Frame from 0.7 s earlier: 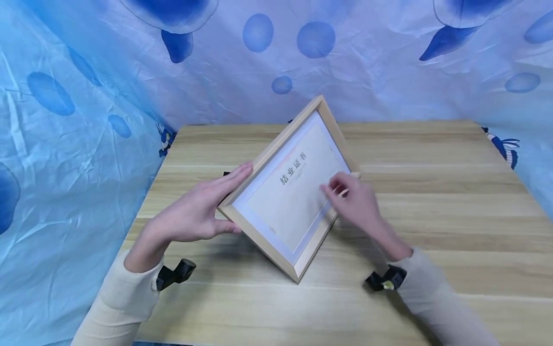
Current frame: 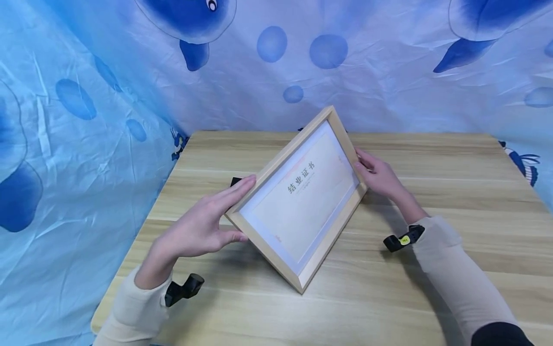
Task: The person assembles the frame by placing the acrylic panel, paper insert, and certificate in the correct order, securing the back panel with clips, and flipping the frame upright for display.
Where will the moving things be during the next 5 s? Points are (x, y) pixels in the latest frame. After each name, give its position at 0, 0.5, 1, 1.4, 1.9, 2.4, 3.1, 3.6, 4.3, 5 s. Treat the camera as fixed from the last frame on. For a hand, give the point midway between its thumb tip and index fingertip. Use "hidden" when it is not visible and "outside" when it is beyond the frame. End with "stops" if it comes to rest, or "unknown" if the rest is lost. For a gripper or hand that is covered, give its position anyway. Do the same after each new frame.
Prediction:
wooden picture frame with certificate: (302, 196) (302, 196) (306, 195) (308, 189) (309, 186) (314, 182) (318, 175) (317, 171) (318, 160) (320, 163)
left hand: (244, 212) (242, 211) (238, 199) (232, 185) (228, 167) (233, 151) (240, 136) (240, 131) (243, 122) (244, 125)
right hand: (352, 154) (355, 159) (364, 164) (372, 171) (376, 177) (383, 183) (386, 187) (384, 187) (382, 171) (384, 174)

